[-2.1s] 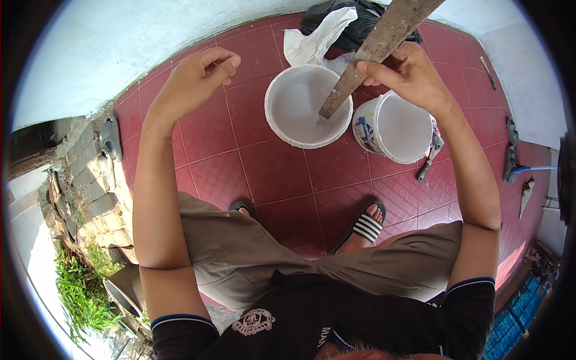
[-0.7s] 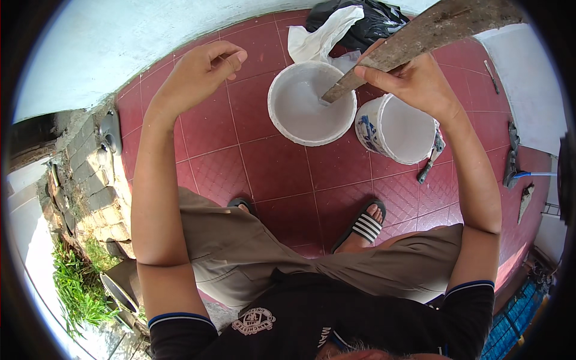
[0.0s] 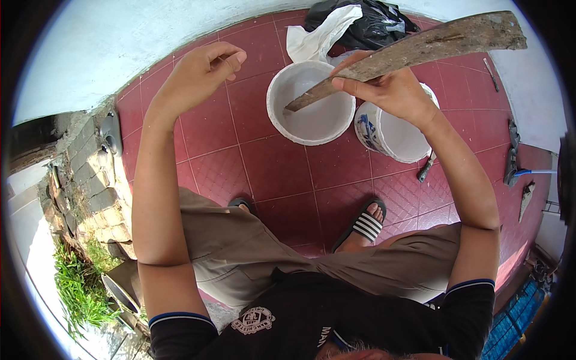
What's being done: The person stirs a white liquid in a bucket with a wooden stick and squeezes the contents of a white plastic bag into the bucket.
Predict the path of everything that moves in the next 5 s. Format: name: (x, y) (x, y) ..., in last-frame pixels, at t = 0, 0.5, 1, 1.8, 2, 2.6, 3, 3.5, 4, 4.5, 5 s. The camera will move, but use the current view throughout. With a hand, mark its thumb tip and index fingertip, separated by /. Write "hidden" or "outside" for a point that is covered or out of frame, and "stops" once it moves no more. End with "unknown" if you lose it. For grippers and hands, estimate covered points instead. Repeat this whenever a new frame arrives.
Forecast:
wooden stirring stick: (400, 54) (387, 41) (406, 54) (391, 48) (380, 46) (403, 32) (403, 48) (404, 35) (400, 44) (397, 34) (388, 30)
left hand: (244, 55)/(240, 55) (244, 55)/(239, 58) (247, 55)/(244, 57) (244, 56)/(240, 58) (244, 56)/(240, 59) (242, 57)/(241, 57) (240, 57)/(241, 55) (241, 57)/(240, 56) (243, 60)/(242, 60) (270, 58)/(265, 58) (280, 56)/(274, 57)
right hand: (338, 79)/(338, 71) (354, 67)/(357, 63) (343, 75)/(343, 64) (345, 76)/(346, 69) (355, 69)/(357, 65) (384, 37)/(384, 36) (351, 64)/(352, 56) (357, 64)/(358, 58) (365, 70)/(365, 66) (366, 46)/(365, 49) (361, 44)/(362, 41)

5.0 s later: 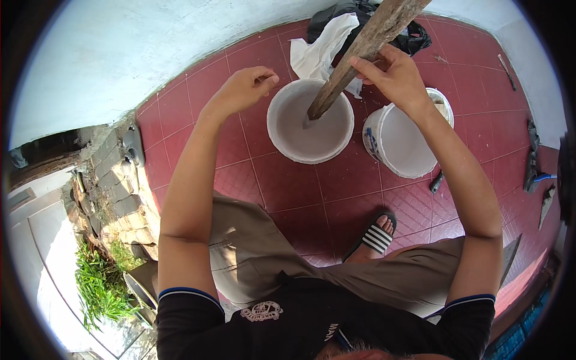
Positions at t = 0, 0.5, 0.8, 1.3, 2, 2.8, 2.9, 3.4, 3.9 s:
wooden stirring stick: (369, 43) (356, 45) (356, 42) (344, 52) stops
white plastic bag: (321, 49) (321, 49) (321, 49) (326, 37) (298, 46) (181, 72) (198, 73) (367, 245) (342, 223)
left hand: (276, 77)/(273, 76) (276, 74)/(274, 76) (282, 71)/(278, 71) (335, 56)/(318, 37) (293, 36)/(286, 45) (181, 72)/(184, 83) (197, 113)/(205, 101) (346, 270)/(390, 200) (349, 204)/(371, 203)
right hand: (351, 59)/(356, 54) (343, 56)/(349, 51) (339, 61)/(346, 53) (376, 81)/(374, 61) (376, 102)/(372, 92) (209, 129)/(196, 14) (217, 154)/(225, 29) (338, 227)/(364, 178) (320, 182)/(332, 169)

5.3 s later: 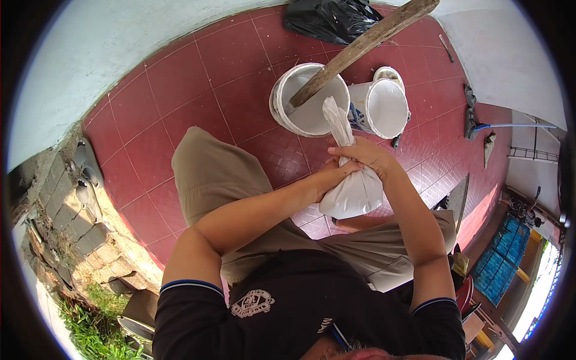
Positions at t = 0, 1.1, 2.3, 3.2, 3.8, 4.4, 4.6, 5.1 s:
right hand: (330, 150)/(331, 145) (333, 150)/(330, 146) (335, 145)/(332, 156) (330, 154)/(324, 145) (327, 148)/(325, 145) (329, 146)/(326, 144) (328, 142)/(325, 149) (332, 136)/(334, 145)

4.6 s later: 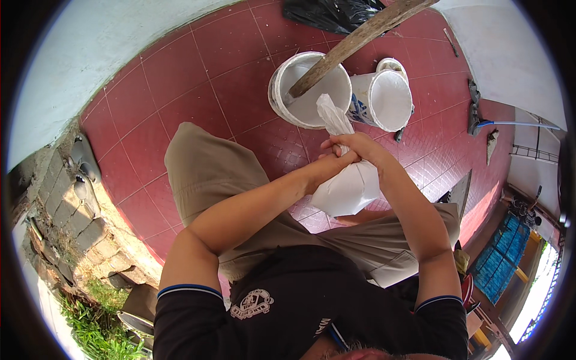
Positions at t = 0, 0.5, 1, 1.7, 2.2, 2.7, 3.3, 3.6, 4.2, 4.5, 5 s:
white plastic bag: (347, 180) (352, 181) (353, 182) (357, 186) (360, 188) (361, 187) (356, 182) (356, 181) (353, 182) stops
left hand: (360, 150)/(364, 162) (363, 156)/(364, 158) (364, 158)/(367, 163) (368, 165)/(369, 167) (368, 165)/(369, 170) (370, 166)/(372, 171) (371, 153)/(373, 162) (373, 149)/(374, 156) (364, 150)/(368, 156) (364, 152)/(369, 158) (369, 151)/(373, 159)
right hand: (330, 134)/(326, 142) (334, 128)/(336, 137) (334, 125)/(335, 133) (333, 115)/(338, 123) (328, 107)/(334, 125) (331, 108)/(333, 121) (330, 111)/(333, 128) (342, 118)/(340, 135) (343, 145)/(345, 140) (341, 152)/(342, 136) (337, 146)/(337, 135)

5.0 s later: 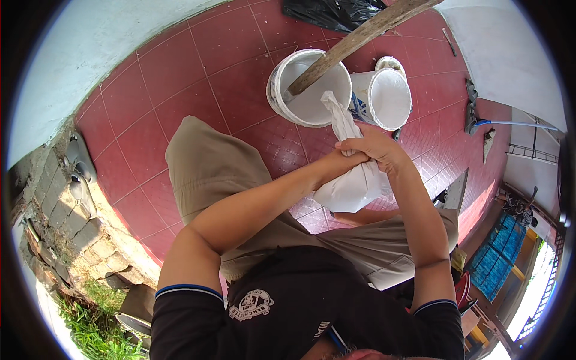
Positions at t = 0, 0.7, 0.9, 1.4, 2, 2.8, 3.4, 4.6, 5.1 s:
white plastic bag: (350, 180) (349, 180) (348, 185) (352, 191) (350, 192) (350, 174) (350, 172) (348, 132) (351, 133)
left hand: (370, 150)/(374, 157) (370, 152)/(373, 158) (371, 160)/(371, 158) (371, 167)/(372, 166) (368, 172)/(367, 166) (360, 177)/(354, 168) (361, 177)/(354, 168) (355, 170)/(345, 155) (356, 167)/(347, 150)
right hand: (338, 144)/(337, 133) (339, 132)/(338, 133) (335, 130)/(336, 133) (332, 122)/(334, 130) (329, 112)/(333, 124) (334, 116)/(336, 120) (335, 103)/(334, 118) (338, 119)/(345, 108) (340, 123)/(347, 113)

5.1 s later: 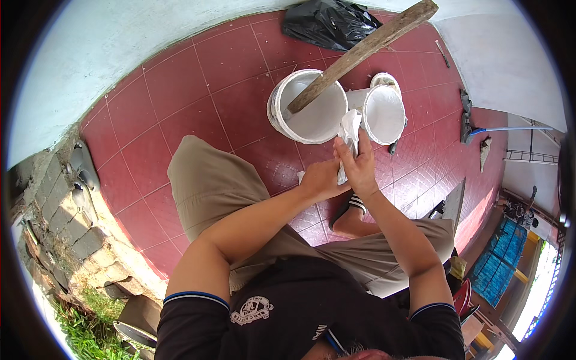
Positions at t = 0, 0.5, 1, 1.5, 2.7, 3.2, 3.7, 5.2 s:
white plastic bag: (347, 148) (349, 152) (355, 146) (350, 118) (281, 26) (275, 22) (284, 23) (287, 39)
left hand: (353, 181)/(345, 165) (353, 180)/(347, 166) (351, 183)/(349, 163) (344, 171)/(338, 143) (212, 47)/(211, 42) (224, 49)/(223, 45) (221, 59)/(225, 56) (244, 66)/(247, 66)
right hand: (337, 139)/(344, 130) (369, 137)/(350, 127) (374, 139)/(369, 129) (379, 102)/(379, 96) (297, 4)/(298, 4) (305, 2)/(306, 2) (311, 5)/(311, 6) (312, 25)/(317, 21)

